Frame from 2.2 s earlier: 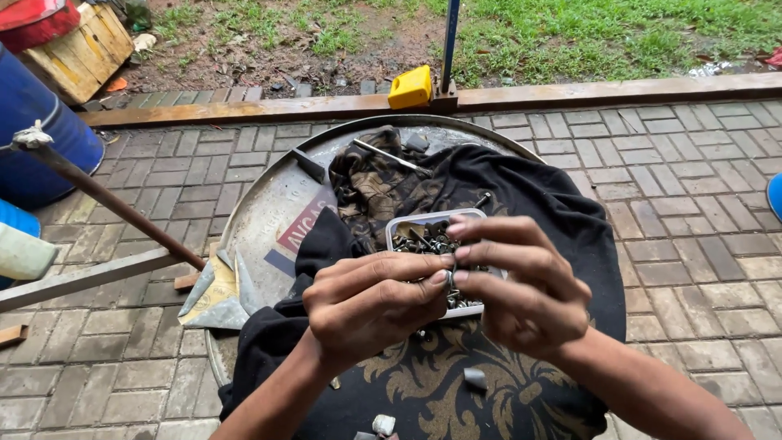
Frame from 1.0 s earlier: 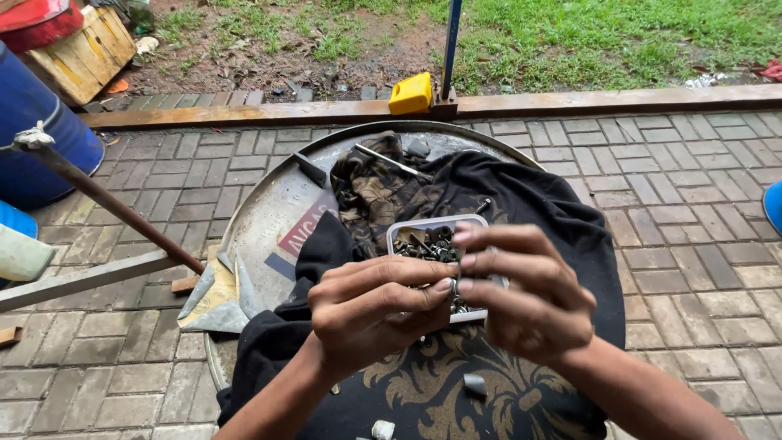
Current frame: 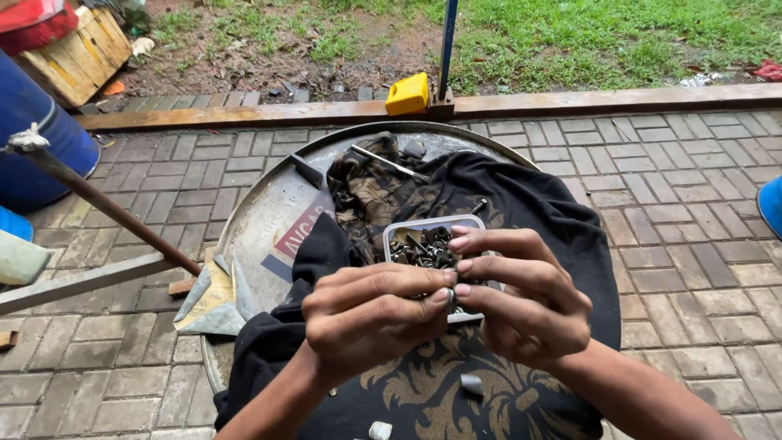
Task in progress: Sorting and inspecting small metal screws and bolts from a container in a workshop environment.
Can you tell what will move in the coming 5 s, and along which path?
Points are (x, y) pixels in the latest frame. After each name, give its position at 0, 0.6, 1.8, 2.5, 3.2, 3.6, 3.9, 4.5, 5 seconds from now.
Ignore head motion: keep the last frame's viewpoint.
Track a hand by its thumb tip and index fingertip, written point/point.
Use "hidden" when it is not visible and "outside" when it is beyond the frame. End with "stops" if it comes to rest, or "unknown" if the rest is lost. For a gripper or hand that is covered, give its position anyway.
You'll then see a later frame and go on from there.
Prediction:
small metal bolt: (447, 296) (443, 291) (446, 295) (445, 295) (447, 297) (443, 285) (430, 260) (437, 264) (442, 272)
small gray sandpaper piece: (452, 295) (449, 296) (452, 293) (450, 299) (452, 306) (464, 244) (454, 238) (446, 264) (451, 265)
left hand: (451, 312)/(443, 308) (448, 308)/(431, 305) (449, 309)/(432, 312) (450, 309)/(435, 310) (453, 312)/(441, 309) (441, 292)/(434, 298) (430, 268)/(421, 260) (438, 281)/(428, 276) (443, 289)/(435, 286)
right hand: (489, 301)/(463, 291) (476, 312)/(456, 306) (490, 297)/(463, 290) (484, 305)/(459, 300) (481, 313)/(458, 311) (489, 246)/(472, 238) (461, 245)/(469, 227) (458, 273)/(451, 274) (480, 269)/(455, 273)

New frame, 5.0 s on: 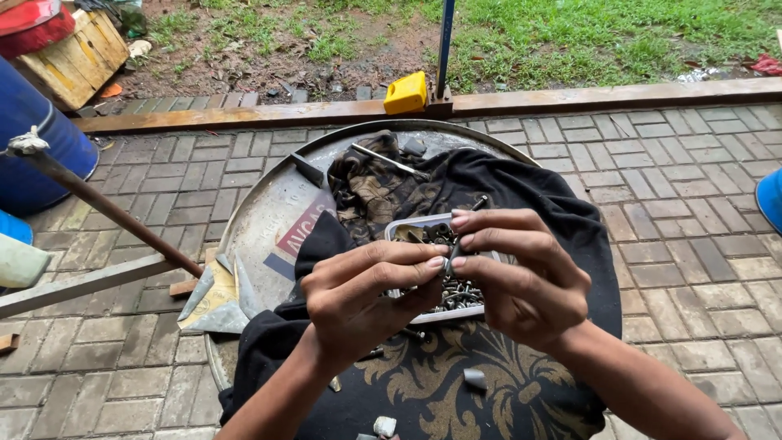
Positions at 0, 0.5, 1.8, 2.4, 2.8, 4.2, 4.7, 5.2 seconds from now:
small metal bolt: (445, 263) (444, 262) (446, 264) (434, 244) stops
small gray sandpaper piece: (453, 255) (452, 259) (453, 254) (463, 213) (459, 213) (472, 230) (439, 241) (439, 244)
left hand: (446, 280)/(438, 277) (445, 281)/(439, 275) (447, 280)/(438, 277) (440, 254)/(425, 245) (432, 244)/(421, 240) (435, 246)/(430, 250) stops
right hand: (482, 259)/(457, 264) (480, 260)/(456, 266) (477, 253)/(457, 259) (467, 218)/(477, 204) (458, 223)/(463, 208) (472, 230)/(475, 222) (445, 251)/(444, 245) (449, 251)/(442, 245)

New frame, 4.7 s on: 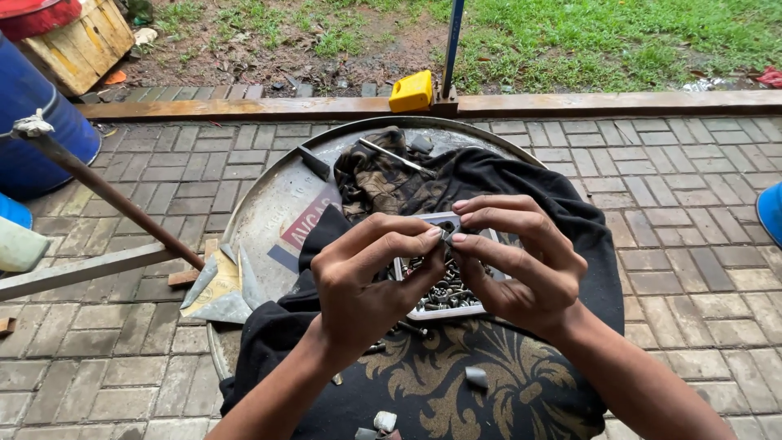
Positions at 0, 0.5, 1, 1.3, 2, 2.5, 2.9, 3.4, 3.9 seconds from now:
right hand: (456, 249)/(455, 242) (459, 249)/(453, 243) (464, 255)/(451, 254) (470, 244)/(457, 242) (467, 243)/(457, 244) (465, 248)/(458, 247) (469, 246)/(460, 243) (469, 258)/(454, 258) (470, 258)/(456, 259)

